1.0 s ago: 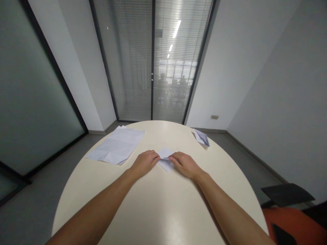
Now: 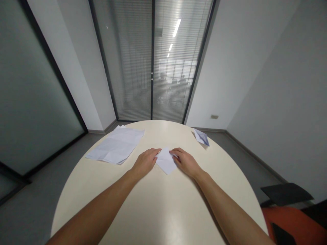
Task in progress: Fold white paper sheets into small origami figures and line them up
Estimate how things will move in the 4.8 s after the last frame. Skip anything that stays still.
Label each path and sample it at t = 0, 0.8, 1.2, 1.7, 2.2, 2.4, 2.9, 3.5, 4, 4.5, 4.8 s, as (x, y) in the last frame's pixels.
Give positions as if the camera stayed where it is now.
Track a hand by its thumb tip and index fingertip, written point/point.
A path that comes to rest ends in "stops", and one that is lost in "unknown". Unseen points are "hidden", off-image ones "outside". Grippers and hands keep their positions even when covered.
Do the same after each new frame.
folded white origami paper: (166, 161) (165, 163) (163, 165) (160, 163) (157, 159) (157, 158) (160, 156) (165, 154) (167, 154) (167, 161) (166, 162)
left hand: (156, 157)/(161, 152) (157, 159)/(161, 160) (165, 166)/(161, 162) (164, 169)/(163, 164) (162, 167)/(164, 164) (162, 168)/(164, 165) (164, 164)/(166, 163) (160, 155)/(161, 155) (157, 150)/(158, 148) (157, 156)/(159, 149) (155, 158)/(161, 155)
right hand: (175, 157)/(169, 152) (172, 160)/(169, 158) (172, 162)/(166, 158) (169, 163)/(166, 161) (169, 166)/(165, 164) (169, 165)/(166, 165) (168, 164)/(166, 162) (172, 157)/(171, 157) (173, 152)/(172, 152) (173, 154)/(173, 155) (175, 157)/(171, 154)

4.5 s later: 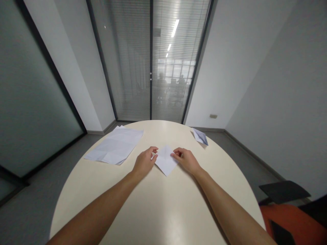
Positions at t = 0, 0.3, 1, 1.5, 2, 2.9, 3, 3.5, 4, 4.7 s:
left hand: (155, 155)/(157, 149) (154, 158)/(160, 155) (161, 170)/(163, 164) (161, 164)/(161, 164) (157, 157)/(160, 158) (154, 159)/(161, 153) (154, 159)/(162, 154) (156, 161)/(162, 163) (160, 167)/(165, 159) (161, 166)/(165, 162)
right hand: (172, 154)/(172, 155) (173, 157)/(170, 153) (176, 160)/(168, 160) (179, 163)/(169, 162) (177, 162)/(175, 164) (176, 157)/(173, 159) (175, 157)/(172, 159) (174, 161)/(166, 159) (169, 166)/(164, 164) (169, 170)/(163, 169)

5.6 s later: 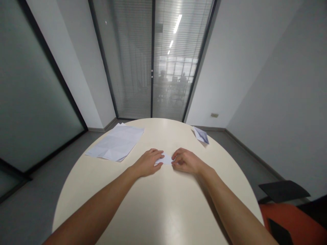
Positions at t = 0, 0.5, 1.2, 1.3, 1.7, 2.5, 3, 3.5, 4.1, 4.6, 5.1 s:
folded white origami paper: (166, 159) (165, 160) (165, 158) (166, 158) (166, 157) (165, 153) (166, 151) (167, 151) (169, 149) (166, 155) (164, 156)
left hand: (161, 164)/(165, 158) (162, 163)/(165, 157) (162, 162)/(164, 154) (162, 162)/(164, 154) (163, 161)/(164, 156) (157, 156)/(158, 156) (156, 153)/(156, 154) (156, 152)/(157, 152) (161, 156)/(163, 155) (159, 152)/(159, 151) (161, 159)/(163, 153)
right hand: (174, 165)/(173, 166) (171, 165)/(167, 161) (173, 162)/(172, 160) (173, 161)/(172, 160) (173, 159)/(172, 159) (175, 156)/(175, 157) (176, 154)/(175, 155) (177, 150)/(178, 151) (176, 148)/(175, 147) (172, 155)/(170, 153) (168, 165)/(165, 163)

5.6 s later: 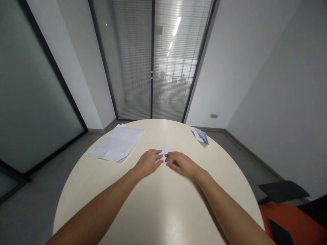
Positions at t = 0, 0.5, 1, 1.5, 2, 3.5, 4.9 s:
folded white origami paper: (165, 157) (167, 160) (167, 160) (169, 161) (168, 160) (167, 155) (166, 149)
left hand: (162, 161)/(164, 157) (166, 168)/(169, 164) (164, 164)/(168, 163) (164, 164)/(168, 164) (164, 164)/(167, 156) (164, 156)/(166, 155) (155, 147)/(156, 146)
right hand: (168, 164)/(165, 163) (169, 166)/(166, 155) (168, 168)/(165, 160) (170, 166)/(166, 156) (169, 170)/(165, 153) (169, 156)/(166, 155) (178, 145)/(175, 144)

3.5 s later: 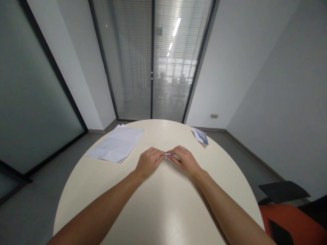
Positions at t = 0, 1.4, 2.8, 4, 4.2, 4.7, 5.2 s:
folded white origami paper: (167, 155) (166, 149) (165, 154) (164, 155) (165, 156) (166, 152) (170, 145)
left hand: (164, 156)/(166, 155) (155, 148)/(156, 147) (157, 153)/(157, 144) (159, 159)/(164, 155) (160, 159)/(164, 157) (158, 158)/(162, 152) (157, 156)/(160, 153)
right hand: (169, 157)/(166, 155) (178, 145)/(175, 145) (179, 150)/(178, 149) (169, 161)/(165, 152) (170, 161)/(165, 154) (174, 159)/(173, 147) (176, 153)/(173, 148)

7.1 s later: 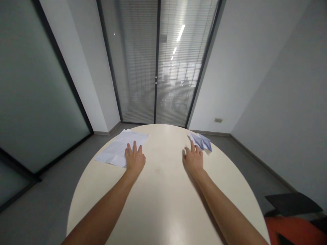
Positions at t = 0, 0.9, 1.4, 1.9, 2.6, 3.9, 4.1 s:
white paper sheet: (123, 148) (124, 148) (135, 144) (161, 154) (169, 169) (168, 172) (169, 175)
left hand: (142, 155)/(142, 147) (132, 151)/(133, 150) (141, 151)/(145, 145) (163, 170)/(168, 169) (162, 169)/(164, 163) (168, 180)/(171, 168) (169, 185)/(173, 173)
right hand: (187, 154)/(185, 150) (184, 159)/(184, 155) (184, 160)/(183, 153) (187, 158)/(183, 152) (165, 172)/(163, 161) (178, 161)/(180, 154) (169, 164)/(166, 159)

